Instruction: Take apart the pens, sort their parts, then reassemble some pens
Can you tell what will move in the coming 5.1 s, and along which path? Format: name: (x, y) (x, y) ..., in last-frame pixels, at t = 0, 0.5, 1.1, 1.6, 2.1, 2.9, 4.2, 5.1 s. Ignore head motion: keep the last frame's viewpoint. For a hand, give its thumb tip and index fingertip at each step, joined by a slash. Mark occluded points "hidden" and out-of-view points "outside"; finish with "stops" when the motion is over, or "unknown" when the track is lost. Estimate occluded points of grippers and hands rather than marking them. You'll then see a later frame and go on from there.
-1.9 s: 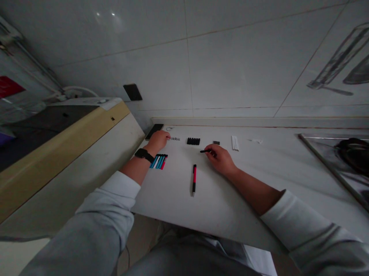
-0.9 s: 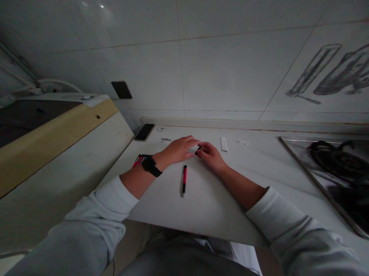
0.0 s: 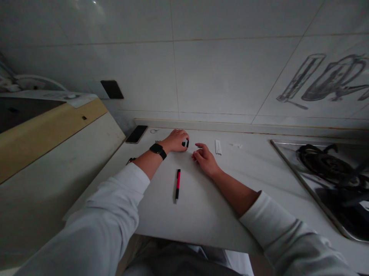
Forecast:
red pen barrel with black top: (178, 179) (178, 179) (179, 180) (177, 172) (187, 159) (189, 157) stops
black pen grip section: (177, 194) (177, 194) (177, 194) (189, 177) (199, 162) (200, 158) stops
left hand: (185, 148)/(189, 141) (184, 149)/(186, 143) (176, 142)/(181, 135) (182, 154)/(184, 153) (187, 161)/(187, 160) (183, 156)/(184, 160) (183, 155)/(185, 154) (184, 156)/(185, 155)
right hand: (195, 152)/(195, 146) (195, 154)/(194, 147) (175, 187)/(176, 180) (183, 183)/(180, 175) (198, 163)/(193, 161) (198, 158)/(196, 159) (198, 160)/(199, 154) (198, 159)/(196, 159)

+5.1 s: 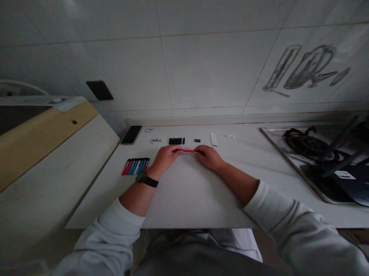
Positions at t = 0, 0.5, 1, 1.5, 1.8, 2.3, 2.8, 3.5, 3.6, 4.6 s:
red pen barrel with black top: (186, 151) (180, 147) (183, 153) (181, 152) (172, 147) (152, 159) (152, 166) (148, 166) stops
black pen grip section: (199, 152) (204, 149) (203, 151) (202, 151) (202, 152) (203, 151) (203, 151) (202, 148) (200, 148) (190, 154)
white pen refill: hidden (194, 146) (193, 149) (192, 149) (192, 148) (192, 149) (191, 149) (193, 144) (193, 143) (204, 139)
left hand: (182, 151)/(183, 150) (177, 148)/(178, 146) (183, 154)/(183, 153) (183, 152)/(182, 151) (171, 145)/(172, 145) (154, 151)/(153, 149) (157, 159)/(156, 159) (155, 156)/(155, 156) (164, 152)/(163, 152) (190, 158)/(192, 154)
right hand: (196, 153)/(194, 153) (199, 149)/(198, 150) (198, 152)/(197, 152) (198, 152)/(197, 152) (198, 153)/(197, 152) (198, 152)/(198, 153) (198, 153)/(197, 153) (197, 148)/(198, 149) (195, 147)/(197, 149) (202, 140)/(203, 144)

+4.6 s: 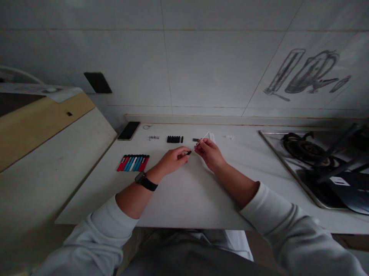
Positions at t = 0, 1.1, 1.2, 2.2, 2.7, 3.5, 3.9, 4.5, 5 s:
black pen grip section: (188, 153) (184, 149) (184, 149) (181, 147) (181, 147) (176, 143) stops
white pen refill: (202, 139) (219, 137) (219, 137) (214, 139) stops
left hand: (188, 157)/(190, 153) (187, 154)/(184, 150) (187, 154)/(183, 150) (185, 151)/(181, 148) (185, 151)/(181, 147) (181, 146)/(177, 143) stops
right hand: (200, 140)/(202, 144) (221, 138)/(220, 136) (220, 138)/(219, 137) (215, 146)/(215, 143) (214, 146)/(215, 140) (187, 156)/(183, 156) (190, 154)/(188, 155) (243, 136)/(243, 135) (238, 140)/(237, 137)

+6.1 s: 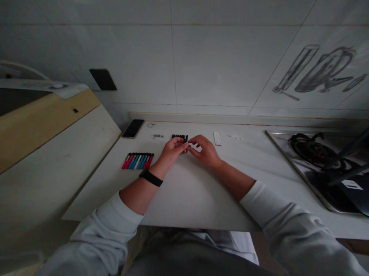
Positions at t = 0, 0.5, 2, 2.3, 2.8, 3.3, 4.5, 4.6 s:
black pen grip section: (184, 142) (183, 144) (193, 147) (191, 148) (191, 148) stops
silver pen tip: hidden hidden (187, 146) (186, 147) (187, 147) (184, 147) (179, 142) (173, 137)
left hand: (189, 144)/(184, 143) (187, 143)/(183, 142) (188, 148)/(189, 147) (187, 147)/(185, 152) (188, 146)/(183, 153) (185, 144)/(181, 152) (180, 140)/(178, 149) (174, 136)/(173, 143)
right hand: (189, 148)/(188, 144) (208, 139)/(207, 137) (196, 144)/(198, 154) (195, 144)/(197, 155) (194, 145)/(196, 155) (192, 148)/(194, 153) (192, 149)/(192, 150) (192, 149)/(192, 151)

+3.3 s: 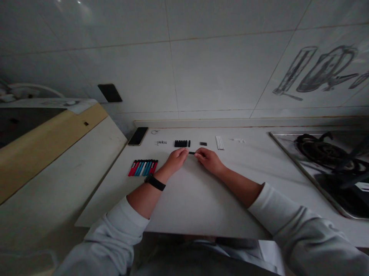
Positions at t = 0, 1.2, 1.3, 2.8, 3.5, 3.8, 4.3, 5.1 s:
black pen grip section: (193, 153) (193, 154) (192, 155) (193, 154) (195, 144) (192, 142) stops
silver pen tip: (187, 153) (182, 148) (176, 143) hidden hidden hidden hidden hidden
left hand: (188, 150)/(184, 158) (183, 146)/(181, 155) (176, 143)/(176, 149) (187, 158)/(197, 154) (194, 149)/(198, 141) (192, 147)/(194, 139) (189, 147)/(191, 141) (202, 149)/(202, 147)
right hand: (195, 154)/(197, 158) (195, 154)/(195, 155) (195, 155)/(195, 156) (196, 156)/(196, 147) (199, 148)/(200, 143) (199, 148)/(199, 145) (198, 150)/(198, 145) (202, 151)/(202, 149)

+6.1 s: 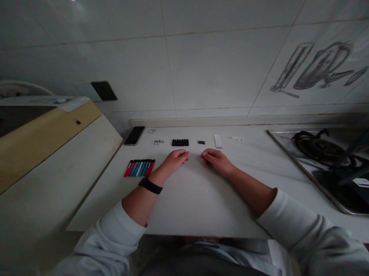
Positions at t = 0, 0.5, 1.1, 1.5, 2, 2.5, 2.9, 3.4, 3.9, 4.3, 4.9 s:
red pen barrel with black top: (151, 167) (151, 167) (151, 167) (151, 167) (151, 167) (151, 167) (150, 169) (162, 168) (185, 165) (192, 159) (190, 152)
left hand: (190, 154)/(187, 161) (191, 162)/(184, 167) (191, 162)/(184, 167) (191, 162)/(185, 167) (191, 162)/(185, 167) (156, 146)/(154, 148) (152, 162)/(149, 164) (167, 165)/(165, 166) (185, 167)/(183, 167) (195, 162)/(195, 161) (192, 152)/(190, 152)
right hand: (202, 154)/(203, 159) (201, 154)/(203, 161) (201, 155)/(203, 162) (201, 155)/(202, 162) (201, 155)/(202, 162) (200, 156)/(203, 162) (200, 156)/(203, 162) (200, 157)/(202, 163) (199, 163)/(196, 159) (199, 163)/(196, 162) (200, 158)/(200, 159)

